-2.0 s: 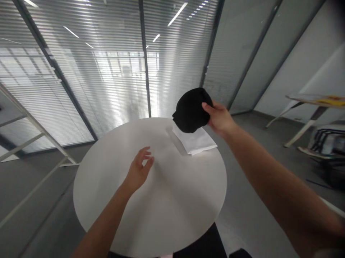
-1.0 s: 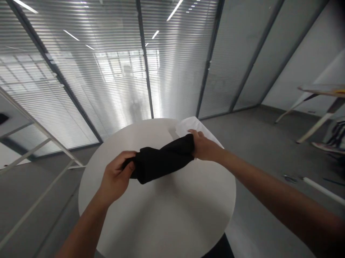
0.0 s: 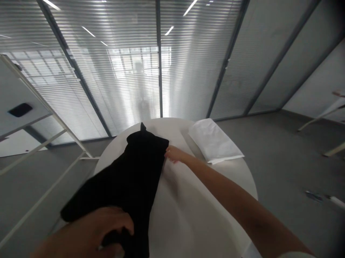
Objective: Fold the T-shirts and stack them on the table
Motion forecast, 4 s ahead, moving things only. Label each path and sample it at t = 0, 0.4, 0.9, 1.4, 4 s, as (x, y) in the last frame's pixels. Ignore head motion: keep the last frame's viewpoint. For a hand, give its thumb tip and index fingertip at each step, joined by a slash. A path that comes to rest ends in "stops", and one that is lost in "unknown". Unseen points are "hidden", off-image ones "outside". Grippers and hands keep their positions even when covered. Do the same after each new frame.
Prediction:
plain black T-shirt: (127, 183) (130, 187) (121, 178) (136, 211) (136, 211)
white T-shirt: (215, 141) (215, 141) (215, 141) (215, 141) (190, 158)
left hand: (99, 247)/(112, 232) (130, 167)/(131, 165) (108, 155)/(106, 156) (138, 159)/(136, 151) (161, 156)/(166, 152)
right hand: (165, 156)/(164, 153) (153, 162)/(149, 149) (158, 118)/(158, 115) (168, 150)/(165, 150) (210, 136)/(200, 131)

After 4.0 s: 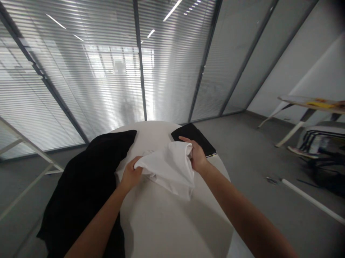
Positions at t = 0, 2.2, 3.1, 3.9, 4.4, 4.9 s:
white T-shirt: (170, 168) (77, 194) (95, 171) stops
plain black T-shirt: (195, 138) (195, 138) (192, 140) (188, 139) (159, 154) (153, 156)
left hand: (141, 166)/(147, 161) (59, 187)/(56, 185) (131, 146)/(131, 138) (143, 166)/(147, 164) (149, 159)/(144, 145) (143, 156)/(138, 143)
right hand: (189, 141)/(180, 136) (132, 156)/(130, 153) (180, 144)/(177, 141) (190, 133)/(191, 132) (170, 131)/(172, 130) (152, 165)/(140, 146)

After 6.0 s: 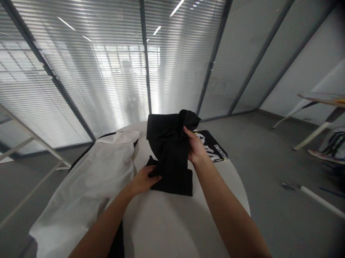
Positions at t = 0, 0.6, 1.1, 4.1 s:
plain black T-shirt: (171, 150) (150, 180) (75, 195) (93, 186)
black T-shirt with yellow and white print: (211, 146) (211, 146) (211, 146) (165, 168)
left hand: (161, 176)/(161, 174) (140, 172)/(147, 172) (67, 169)/(73, 156) (154, 154)/(152, 150)
right hand: (182, 126)/(176, 127) (189, 126)/(189, 120) (134, 124)/(142, 121) (170, 142)/(167, 141)

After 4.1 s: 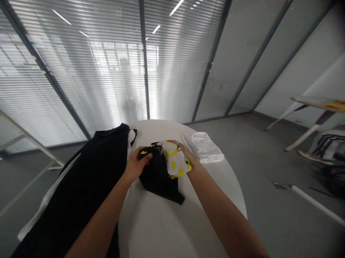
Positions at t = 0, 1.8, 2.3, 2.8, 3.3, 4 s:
black T-shirt with yellow and white print: (163, 169) (166, 149) (117, 157) (69, 192) (85, 185) (92, 174)
left hand: (151, 154)/(150, 149) (166, 175)/(167, 159) (87, 162)/(91, 145) unknown
right hand: (168, 142)/(165, 141) (185, 129)/(183, 128) (162, 132)/(159, 129) (118, 143)/(118, 139) (115, 145)/(116, 142) (114, 153)/(112, 142)

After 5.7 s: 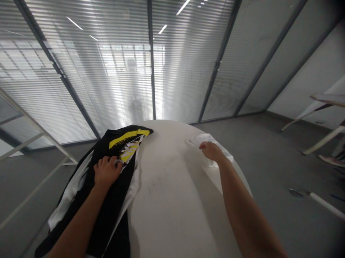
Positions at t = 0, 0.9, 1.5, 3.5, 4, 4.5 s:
white T-shirt: hidden (193, 167) (182, 159) (79, 188) (94, 187) hidden
left hand: (120, 162)/(117, 159) (119, 163)/(117, 159) (163, 161)/(163, 155) unknown

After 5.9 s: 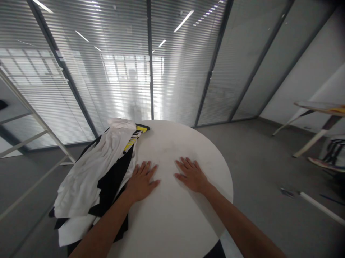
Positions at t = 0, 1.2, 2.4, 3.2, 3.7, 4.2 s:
white T-shirt: (92, 172) (92, 172) (92, 172) (92, 172) (94, 169) (97, 166)

